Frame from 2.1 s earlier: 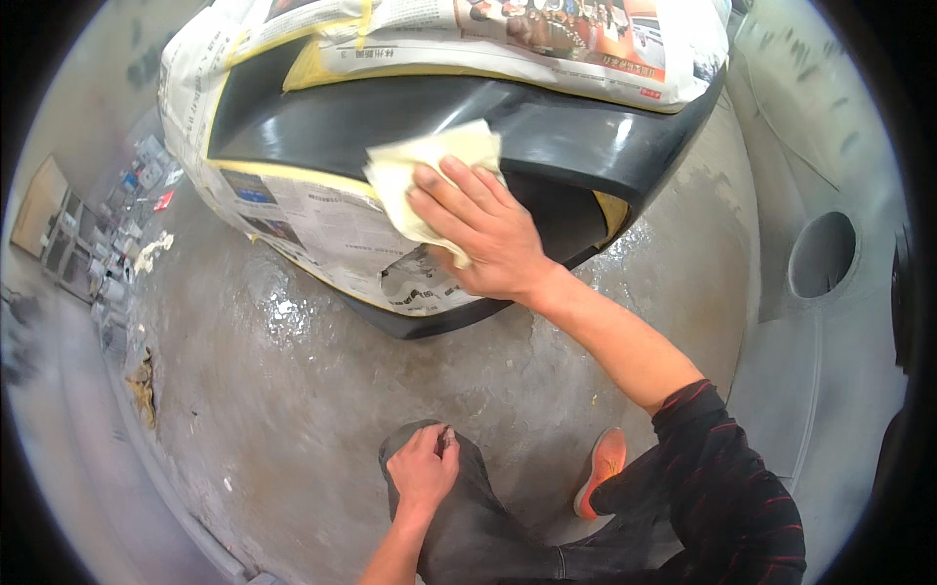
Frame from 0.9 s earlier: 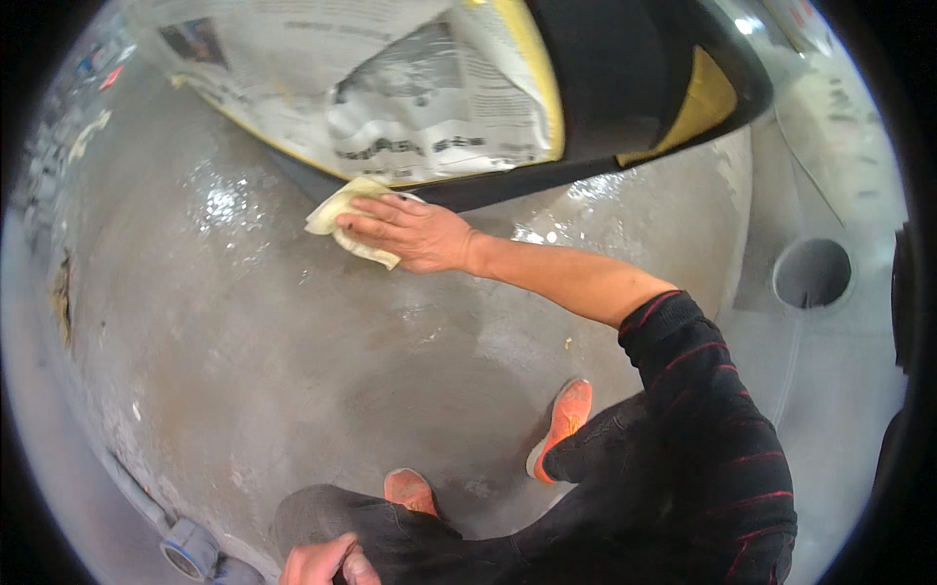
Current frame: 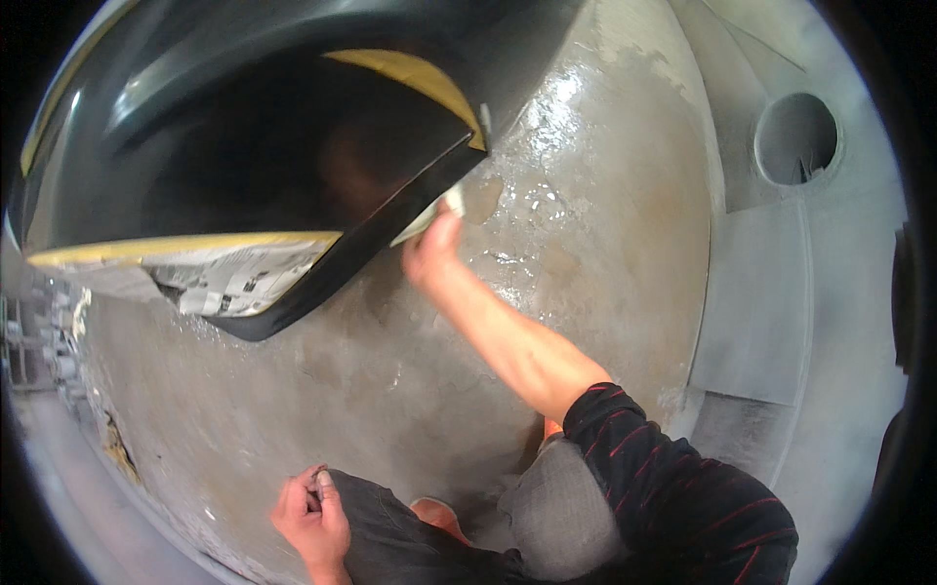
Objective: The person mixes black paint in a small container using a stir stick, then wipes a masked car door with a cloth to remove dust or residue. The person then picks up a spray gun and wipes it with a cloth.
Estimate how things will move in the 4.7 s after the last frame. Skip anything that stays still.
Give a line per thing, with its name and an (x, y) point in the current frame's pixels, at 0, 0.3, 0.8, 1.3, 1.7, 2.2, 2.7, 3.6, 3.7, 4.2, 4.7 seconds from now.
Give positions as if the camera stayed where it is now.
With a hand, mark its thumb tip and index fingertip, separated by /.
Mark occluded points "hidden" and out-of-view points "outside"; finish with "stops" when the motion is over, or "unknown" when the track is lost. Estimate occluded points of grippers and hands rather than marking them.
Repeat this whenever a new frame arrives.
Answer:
pale yellow wiping cloth: (436, 212) (503, 150) (361, 292) (203, 282) (302, 284) (327, 510) hidden outside hidden hidden hidden
left hand: (322, 479)/(320, 471) (326, 484)/(323, 476) (349, 549)/(336, 540) outside outside (311, 549)/(300, 535) unknown
right hand: (455, 191)/(436, 177) (517, 142)/(493, 130) (387, 315)/(349, 298) (228, 300)/(223, 279) (339, 313)/(318, 293) (328, 524)/(358, 503) unknown

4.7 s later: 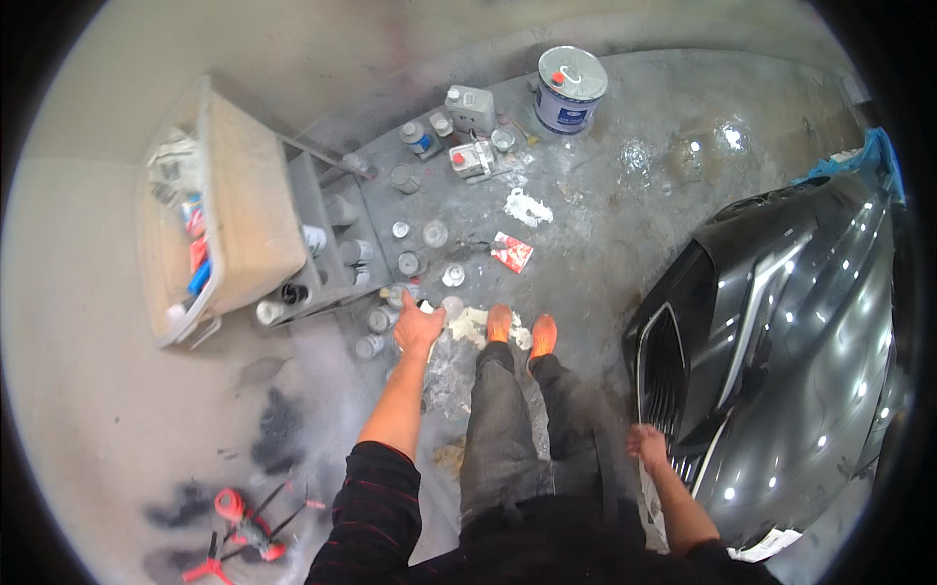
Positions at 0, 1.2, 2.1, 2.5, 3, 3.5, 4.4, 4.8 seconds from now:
pale yellow wiping cloth: (427, 310) (498, 189) hidden hidden hidden hidden hidden hidden
left hand: (444, 306)/(404, 287) (518, 195)/(476, 166) unknown
right hand: (635, 428)/(630, 433) (677, 296)/(678, 286) (806, 88)/(813, 84) unknown

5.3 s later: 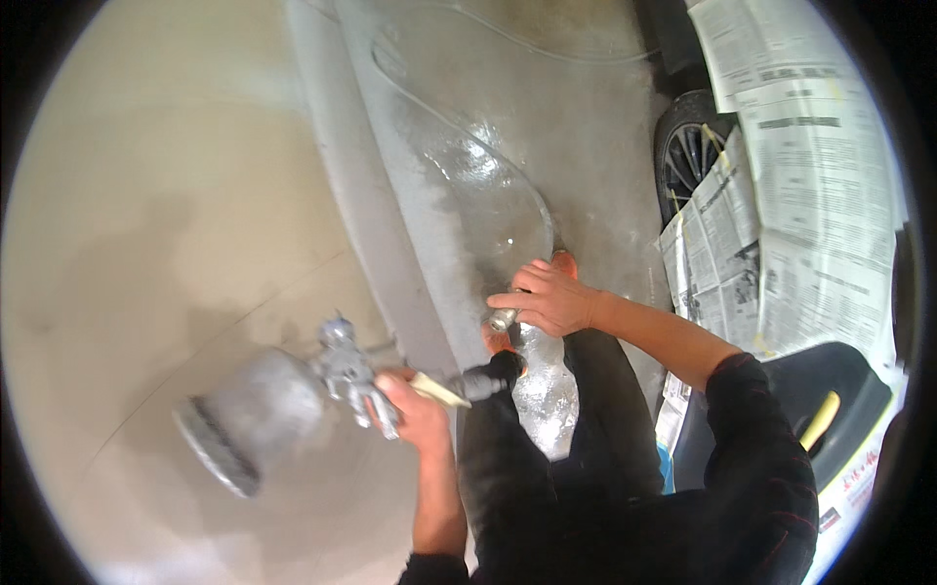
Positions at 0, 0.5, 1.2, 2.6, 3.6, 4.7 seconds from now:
pale yellow wiping cloth: (438, 390) (340, 432) hidden (97, 289) (439, 212) (490, 82)
silver spray gun with paint cup: (315, 392) (46, 441) hidden hidden outside outside
gray air hose with metal coupler: (520, 178) (517, 276) (494, 164) (622, 83) (612, 66) (614, 71)
left hand: (383, 376)/(404, 379) (112, 434)/(220, 395) unknown
right hand: (519, 317)/(494, 304) (548, 299)/(522, 272) (426, 477)/(429, 439) (456, 271)/(427, 126) (508, 30)/(501, 8) (516, 64)/(506, 27)

